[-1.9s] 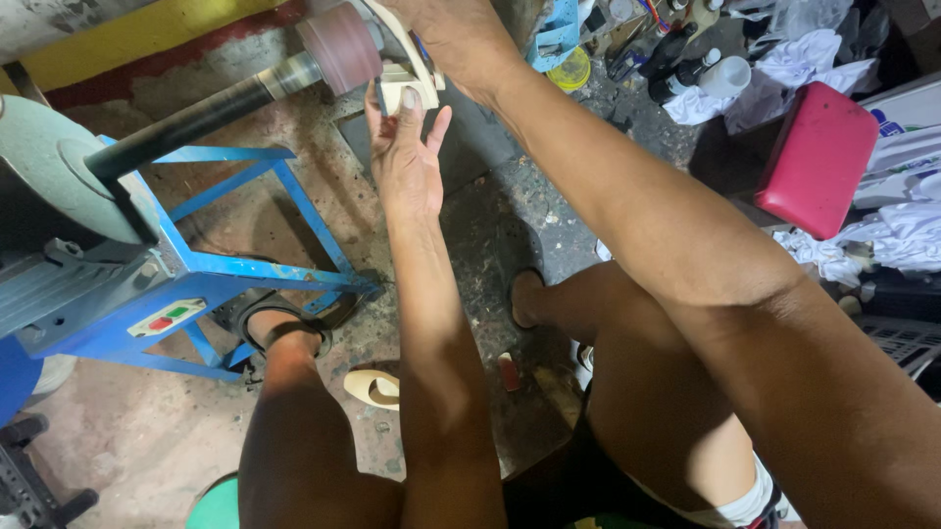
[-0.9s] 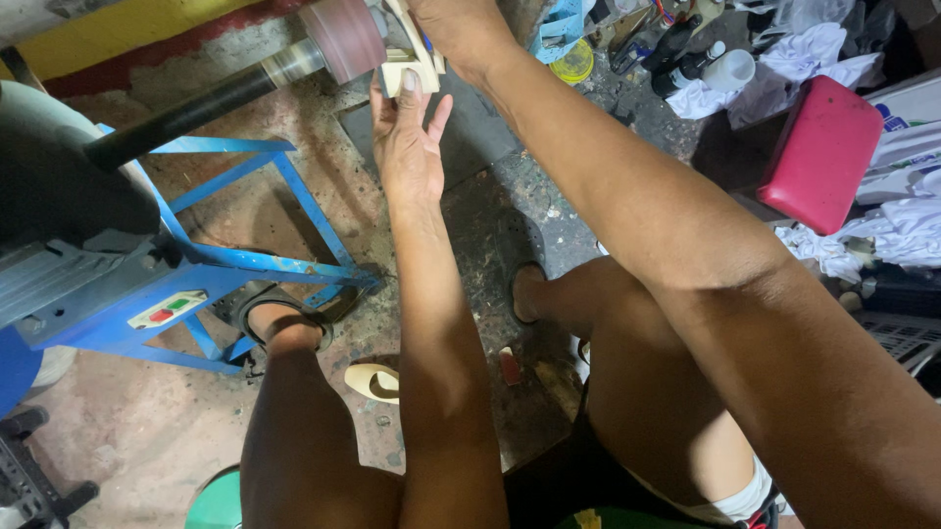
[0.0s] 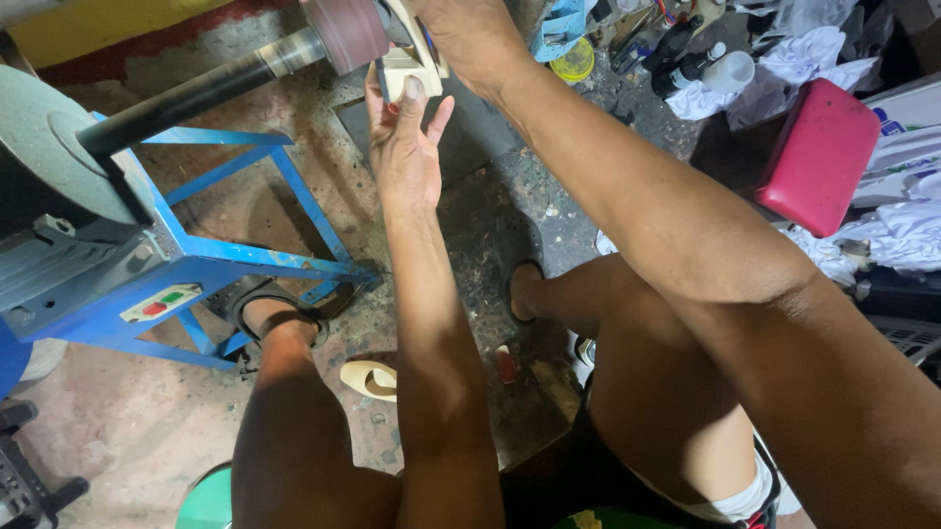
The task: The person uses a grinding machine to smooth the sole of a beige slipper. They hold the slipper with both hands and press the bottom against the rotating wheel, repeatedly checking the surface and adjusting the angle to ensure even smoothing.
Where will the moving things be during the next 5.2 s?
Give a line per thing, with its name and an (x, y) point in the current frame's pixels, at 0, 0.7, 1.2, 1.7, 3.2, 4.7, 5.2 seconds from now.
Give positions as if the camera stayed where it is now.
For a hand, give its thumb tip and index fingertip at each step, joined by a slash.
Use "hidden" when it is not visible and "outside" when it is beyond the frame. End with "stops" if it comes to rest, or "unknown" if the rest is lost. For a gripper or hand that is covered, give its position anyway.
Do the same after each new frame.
beige heeled slingback slipper: (416, 44) (472, 29) (528, 23) (519, 52) (426, 48) (418, 51) (416, 54)
left hand: (413, 86)/(384, 57) (507, 119)/(432, 94) (497, 179)/(494, 115) (503, 157)/(494, 154) (408, 98)/(385, 65) (393, 94)/(376, 60) (387, 92)/(378, 64)
right hand: outside/(402, 11) outside outside outside outside outside/(399, 17) (412, 1)/(400, 20)

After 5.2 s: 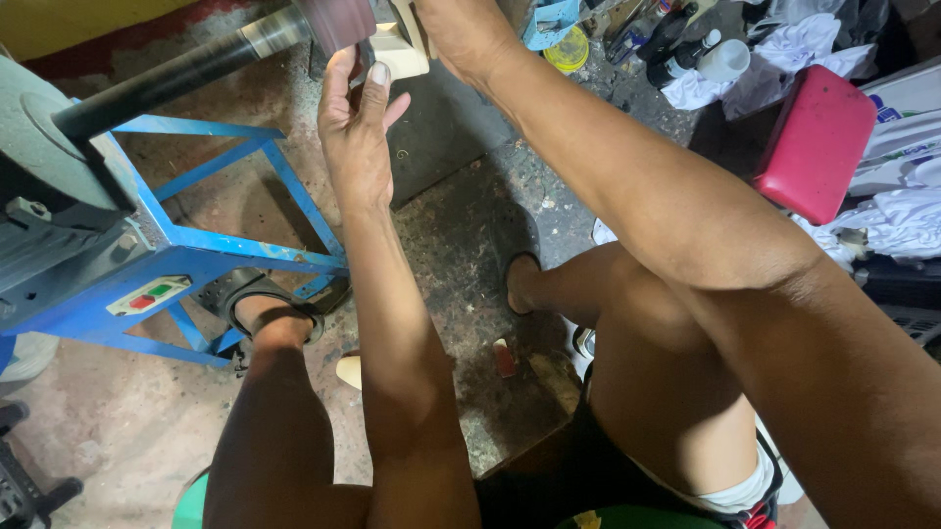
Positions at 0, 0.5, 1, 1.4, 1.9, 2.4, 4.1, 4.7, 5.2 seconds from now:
beige heeled slingback slipper: (406, 32) (478, 29) (619, 130) (657, 198) (632, 210) (619, 186) (485, 172) (440, 304) (440, 304)
beige heeled slingback slipper: (350, 372) (350, 372) (350, 372) (350, 372) (350, 372) (350, 372) (350, 372) (350, 372) (394, 371)
left hand: (377, 69)/(368, 41) (473, 108)/(431, 65) (536, 211)/(546, 175) (566, 258)/(572, 244) (547, 268)/(570, 239) (551, 254)/(547, 239) (442, 217)/(453, 212) (403, 327)/(402, 341) (417, 345)/(404, 344)

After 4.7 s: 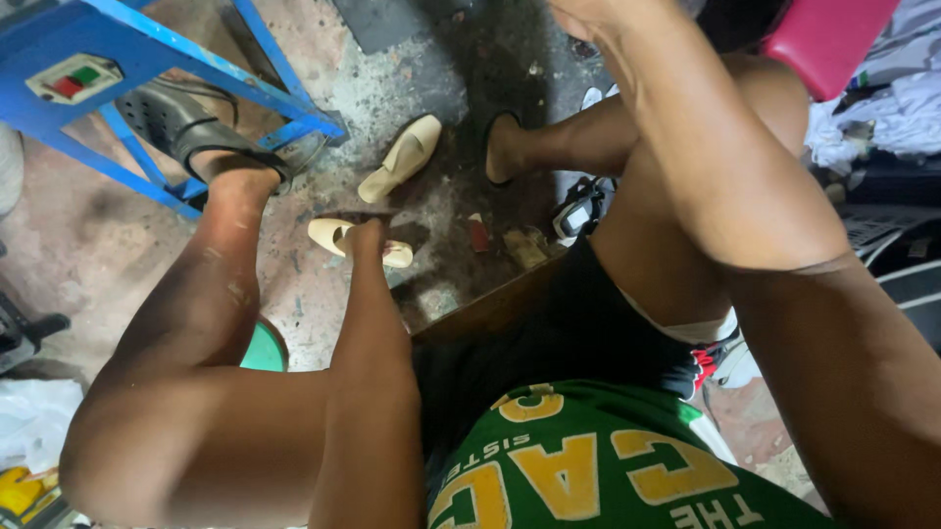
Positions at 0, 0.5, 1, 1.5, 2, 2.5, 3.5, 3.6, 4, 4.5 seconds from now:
beige heeled slingback slipper: (354, 242) (354, 240) (354, 256) (397, 135) (360, 171) (373, 86) outside outside outside outside
left hand: (381, 216)/(382, 233) (397, 237)/(383, 235) (404, 249)/(379, 238) (335, 87)/(364, 95) (242, 36)/(333, 38) outside outside outside outside outside

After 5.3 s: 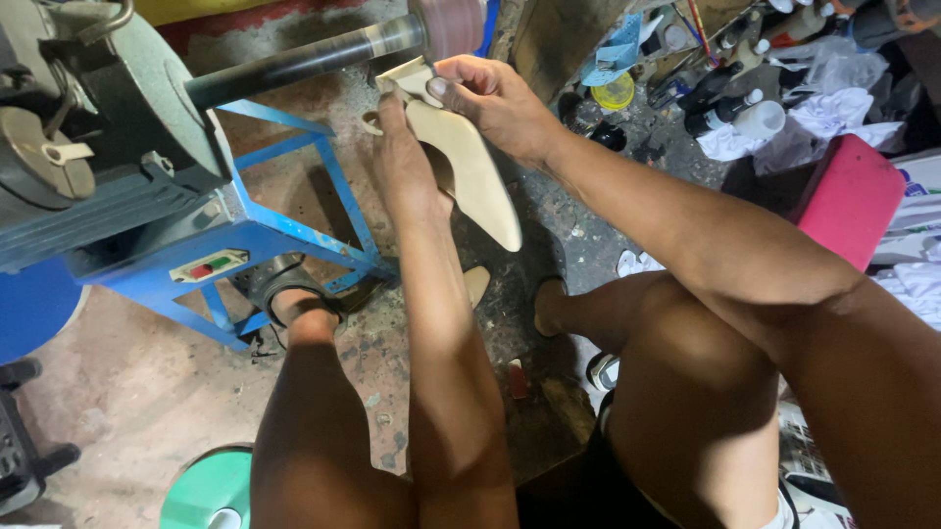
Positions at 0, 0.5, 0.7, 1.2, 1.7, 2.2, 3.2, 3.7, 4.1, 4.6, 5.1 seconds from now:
beige heeled slingback slipper: (459, 150) (452, 139) (455, 139) (459, 147) (461, 153) (431, 194) (457, 152) (453, 138) (454, 132) (454, 146) (459, 157)
left hand: (384, 92)/(417, 91) (379, 82)/(412, 80) (380, 80)/(415, 83) (386, 88)/(419, 85) (389, 92)/(425, 90) (413, 133)/(416, 120) (386, 83)/(414, 84) (378, 78)/(389, 77) (380, 75)/(390, 75) (385, 76)/(399, 75) (389, 84)/(407, 76)
right hand: (435, 84)/(419, 87) (430, 82)/(421, 105) (431, 80)/(425, 103) (438, 82)/(425, 85) (438, 86)/(428, 85) (437, 120)/(443, 93) (436, 86)/(425, 85) (429, 81)/(419, 91) (429, 79)/(419, 95) (430, 84)/(425, 89) (433, 89)/(422, 80)

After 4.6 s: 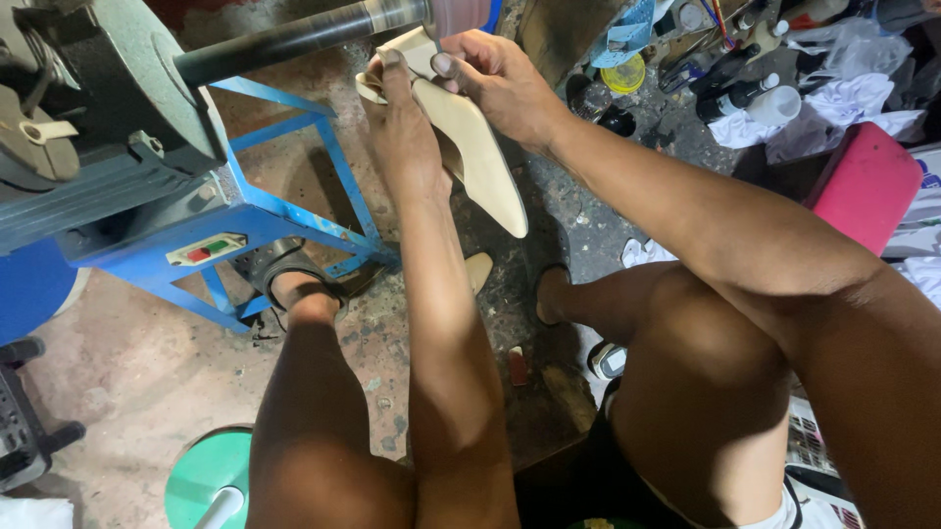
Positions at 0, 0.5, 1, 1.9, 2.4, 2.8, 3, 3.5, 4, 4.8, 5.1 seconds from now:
beige heeled slingback slipper: (460, 129) (465, 141) (458, 138) (467, 141) (451, 164) (457, 156) (460, 152) (463, 145) stops
left hand: (388, 54)/(403, 52) (392, 62)/(411, 54) (390, 59)/(412, 58) (398, 65)/(417, 59) (416, 102)/(386, 73) (409, 84)/(394, 65) (405, 69)/(403, 56) (408, 63)/(406, 51) (417, 69)/(402, 48) (410, 64)/(411, 53) (408, 59)/(410, 49)
right hand: (436, 63)/(430, 68) (439, 68)/(428, 58) (439, 67)/(425, 60) (450, 67)/(441, 63) (463, 92)/(436, 73) (449, 73)/(434, 72) (448, 64)/(434, 69) (450, 55)/(439, 62) (454, 61)/(441, 58) (452, 56)/(440, 66) (451, 54)/(442, 66)

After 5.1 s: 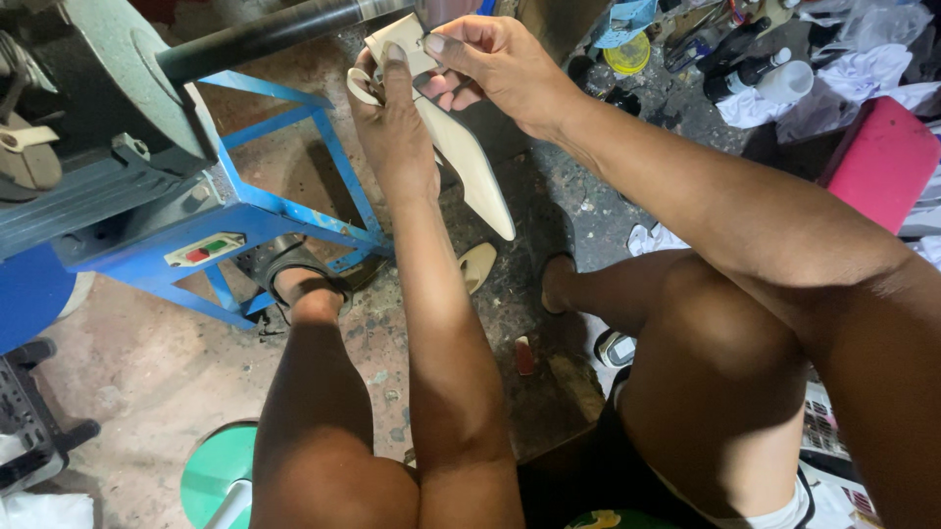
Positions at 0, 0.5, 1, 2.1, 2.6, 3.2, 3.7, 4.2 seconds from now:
beige heeled slingback slipper: (453, 140) (451, 143) (448, 139) (436, 128) stops
left hand: (389, 51)/(392, 40) (392, 57)/(390, 41) (393, 54)/(388, 40) (424, 85)/(380, 42) (421, 76)/(384, 48) (412, 67)/(385, 44) (416, 71)/(382, 38) (425, 76)/(384, 36)
right hand: (434, 44)/(426, 57) (437, 49)/(426, 54) (436, 46)/(427, 53) (450, 83)/(425, 42) (434, 64)/(414, 48) (434, 50)/(421, 45) (442, 52)/(426, 42) (445, 58)/(425, 37)

